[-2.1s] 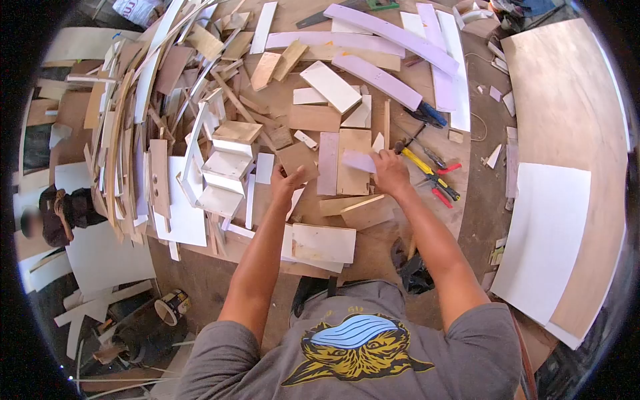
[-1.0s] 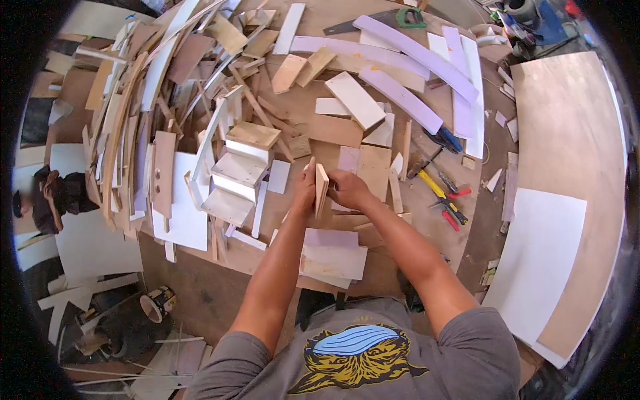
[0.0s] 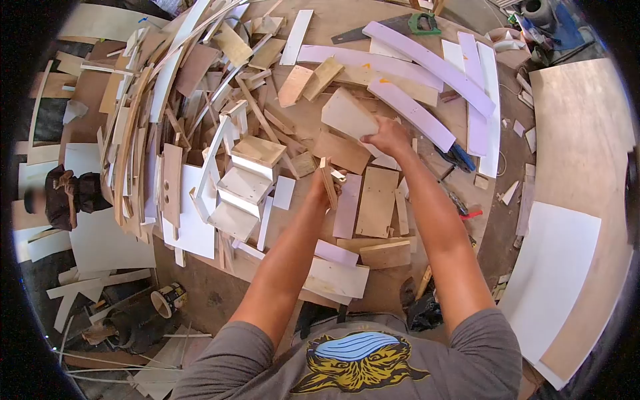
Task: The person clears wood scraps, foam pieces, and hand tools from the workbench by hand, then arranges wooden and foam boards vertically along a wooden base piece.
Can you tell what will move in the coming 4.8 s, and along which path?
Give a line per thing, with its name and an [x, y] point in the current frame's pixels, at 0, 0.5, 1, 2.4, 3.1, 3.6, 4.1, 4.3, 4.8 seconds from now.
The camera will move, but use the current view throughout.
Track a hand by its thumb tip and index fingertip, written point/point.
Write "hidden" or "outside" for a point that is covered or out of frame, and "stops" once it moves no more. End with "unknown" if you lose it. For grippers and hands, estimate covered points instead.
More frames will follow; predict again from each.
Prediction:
brown plywood square: [328, 185] [322, 192] [334, 217] [267, 271] [316, 250] [318, 245] [314, 248] [296, 248] [163, 208]
wide whitish wood block: [349, 116] [338, 150] [374, 168] hidden hidden hidden hidden hidden hidden
pink rectangular board: [347, 205] [347, 205] [347, 205] [282, 258] [344, 230] [340, 219] [321, 222] [299, 222] [139, 183]
tan plywood rectangle: [377, 202] [377, 202] [377, 202] [322, 271] [338, 267] [338, 267] hidden hidden hidden
bunch of wood sticks and triangular offcut: [404, 158] [404, 158] [404, 158] [404, 158] [405, 157] [404, 141] [388, 142] [382, 155] [204, 113]
left hand: [329, 156]/[339, 168] [321, 165]/[330, 171] [336, 185]/[330, 190] [280, 241]/[284, 246] [333, 216]/[332, 228] [330, 210]/[331, 219] [322, 216]/[322, 222] [304, 218]/[307, 221] [155, 173]/[164, 179]
right hand: [361, 141]/[371, 124] [347, 155]/[360, 142] [367, 178]/[380, 172] [330, 287]/[331, 258] [402, 180]/[423, 169] [392, 158]/[424, 146] [373, 164]/[392, 138] [363, 178]/[382, 160] [171, 153]/[188, 120]

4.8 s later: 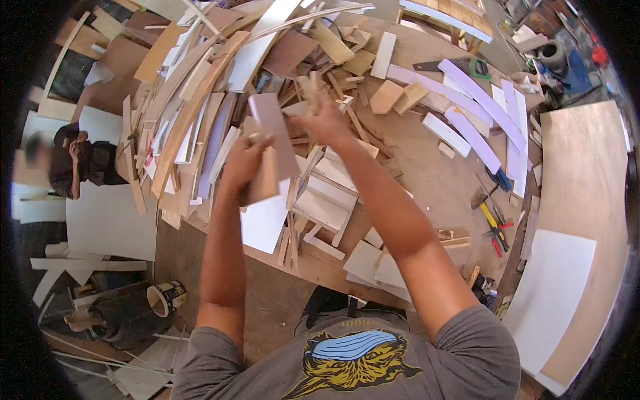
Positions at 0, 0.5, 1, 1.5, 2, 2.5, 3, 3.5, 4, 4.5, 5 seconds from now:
brown plywood square: [262, 180] [306, 214] [386, 240] [383, 235] [371, 232] [260, 226] [304, 233] [348, 239] [417, 235] [418, 130] [398, 118]
white plank with holes: [446, 135] [446, 135] [446, 135] [446, 135] [446, 135] [446, 135] [446, 135] [446, 135] [425, 148] [421, 164] [421, 164]
lilac plank with orange mark: [474, 139] [474, 139] [474, 139] [474, 139] [474, 139] [474, 139] [474, 139] [474, 139] [474, 139] [475, 140] [465, 150]
small wood block: [446, 150] [446, 150] [446, 150] [446, 150] [446, 150] [446, 150] [446, 150] [446, 150] [430, 163] [420, 180] [420, 180]
pair of tan plywood offcuts: [455, 247] [455, 247] [442, 249] [439, 243] [414, 239] [408, 193] [268, 122] [278, 123] stops
pale wood slat: [393, 213] [393, 213] [393, 213] [396, 211] [385, 188] [279, 182] hidden hidden hidden hidden hidden
left hand: [269, 137]/[269, 148] [314, 166]/[314, 168] [395, 227]/[381, 217] [396, 225]/[383, 215] [385, 206]/[371, 198] [279, 187]/[264, 180] [238, 147]/[223, 142] [366, 205]/[356, 207] [427, 206]/[417, 211] [422, 120]/[395, 95] [405, 108]/[388, 99]
right hand: [292, 121]/[315, 95] [386, 165]/[393, 160] [451, 256]/[448, 233] [461, 252]/[458, 238] [422, 247]/[420, 234] [418, 220]/[416, 197] [267, 128]/[281, 122] [425, 185]/[436, 171] [431, 169]/[440, 144] [452, 131]/[464, 112] [451, 142]/[453, 125]

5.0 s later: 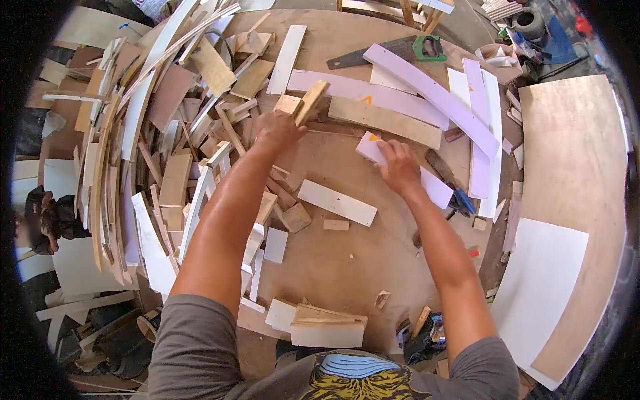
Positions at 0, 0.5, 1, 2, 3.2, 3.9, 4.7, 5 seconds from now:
brown plywood square: [287, 156] hidden hidden [372, 369] [382, 340] stops
lilac plank with orange mark: [405, 170] [410, 187] [385, 191] stops
left hand: [306, 134]/[285, 124] [272, 120]/[272, 113] [161, 157]/[157, 150] [352, 356]/[362, 344] [364, 337]/[356, 332] [454, 304]/[437, 303] [459, 234]/[454, 227] [452, 226]/[450, 220]
right hand: [378, 166]/[381, 143] [382, 192]/[386, 166] [347, 201]/[351, 173] [375, 365]/[365, 344] [514, 335]/[513, 328] [542, 272]/[539, 267] [514, 221]/[507, 209] [499, 184]/[491, 170]

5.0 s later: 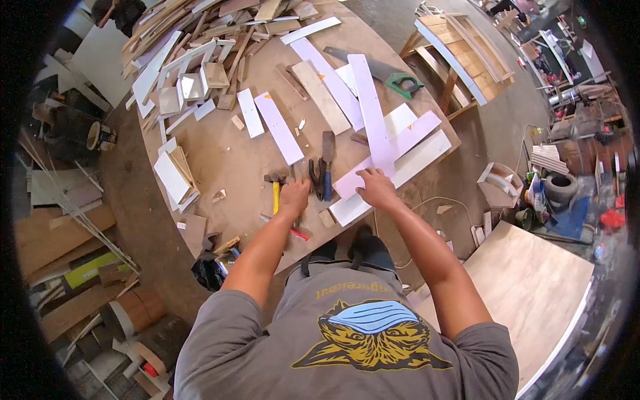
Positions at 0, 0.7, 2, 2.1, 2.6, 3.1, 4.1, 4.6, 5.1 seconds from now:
yellow-handled hammer: [276, 197] [276, 197] [276, 197] [276, 197] [278, 202] [255, 212] [218, 223] [220, 224] [232, 231]
red-handled shears: [294, 230] [294, 230] [294, 230] [294, 230] [294, 230] [294, 230] [294, 230] [273, 219] [217, 204]
thin screwdriver: hidden [292, 188] [284, 197] [274, 201] hidden hidden [234, 226] [240, 232] [217, 221]
thin metal file: [293, 189] [293, 189] [293, 189] [293, 189] [291, 192] [270, 192] hidden hidden hidden
left hand: [302, 193]/[304, 188] [308, 195]/[298, 194] [290, 201]/[288, 202] [284, 205]/[285, 205] [281, 232]/[267, 230] [267, 236]/[264, 244] [243, 231]/[237, 238] [248, 237]/[241, 239] [225, 223]/[213, 221]
right hand: [359, 189]/[361, 174] [358, 139]/[356, 133] [317, 176]/[317, 172] [306, 188]/[309, 181] [296, 199]/[301, 190] [284, 203]/[290, 195] [253, 210]/[259, 200] [285, 225]/[286, 216] [235, 211]/[235, 203]

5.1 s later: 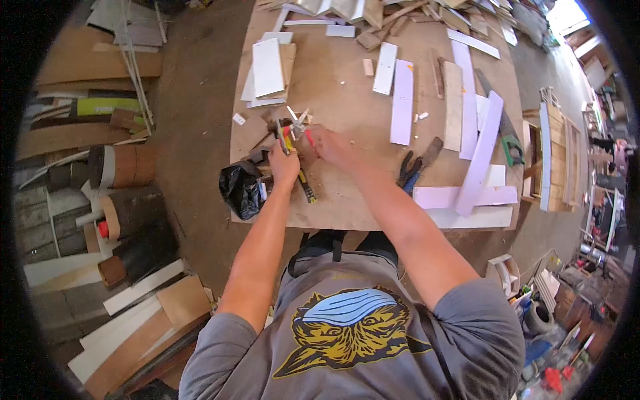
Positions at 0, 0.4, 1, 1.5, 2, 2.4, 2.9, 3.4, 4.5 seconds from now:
lilac plank with orange mark: [402, 102] [402, 102] [402, 102] [402, 102] [402, 102] [402, 102] [402, 102] [404, 95] [448, 121]
black pliers: [407, 169] [407, 169] [406, 169] [382, 173] [282, 139] [248, 126] [258, 125] stops
blue-handled chisel: [422, 165] [427, 159] [422, 158] [404, 166] [297, 137] [258, 149] [257, 144] stops
thin screwdriver: [283, 140] [313, 149] stops
long bare wood plank: [453, 106] [453, 106] [453, 106] [453, 106] [453, 106] [453, 106] [453, 106] [454, 98] [465, 101]
left hand: [295, 149]/[282, 138] [372, 177]/[364, 171] [383, 170]/[379, 179] [379, 168]/[378, 177] [301, 140]/[296, 146] [261, 128]/[252, 127] [307, 122]/[284, 109] [411, 134]/[389, 114] [409, 108]/[389, 95]
right hand: [314, 145]/[318, 137] [399, 171]/[425, 164] [400, 172]/[421, 158] [378, 176]/[399, 160] [291, 167]/[302, 141] [336, 168]/[340, 151] [434, 169]/[444, 160] [447, 128]/[465, 117] [445, 137]/[453, 131]

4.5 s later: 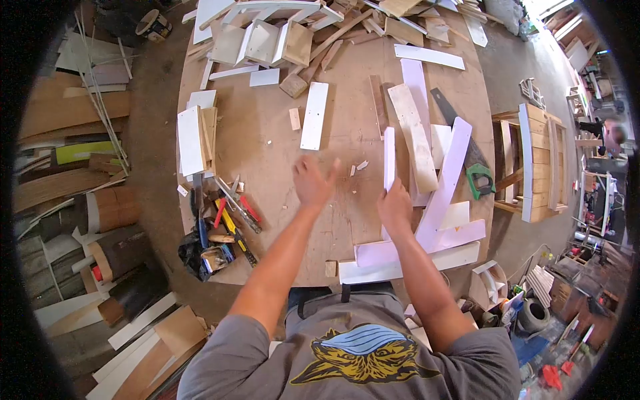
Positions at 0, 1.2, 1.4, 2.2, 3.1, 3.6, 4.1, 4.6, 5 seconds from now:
white plank with holes: [314, 116] [268, 153] [261, 156] [247, 177] [271, 195] [289, 176] stops
lilac plank with orange mark: [389, 172] [343, 134] [295, 141] [318, 161] [372, 147] [345, 166] stops
long bare wood plank: [414, 137] [414, 137] [414, 137] [414, 137] [414, 137] [414, 137] [375, 144] [374, 153] [374, 153]
small dark block: hidden hidden hidden hidden hidden hidden [404, 95] [405, 102] [279, 157]
left hand: [339, 166]/[316, 154] [276, 185]/[262, 174] [270, 188]/[258, 177] [252, 215]/[242, 200] [275, 226]/[260, 213] [302, 201]/[276, 189] [363, 167]/[342, 156] [370, 151]/[357, 147] [289, 159]/[277, 167]
right hand: [385, 191]/[396, 181] [336, 144]/[345, 134] [298, 157]/[304, 143] [319, 184]/[328, 184] [371, 149]/[373, 153] [367, 160]/[385, 154] [372, 175]/[386, 160] [391, 115]/[391, 107] [348, 156]/[355, 134]

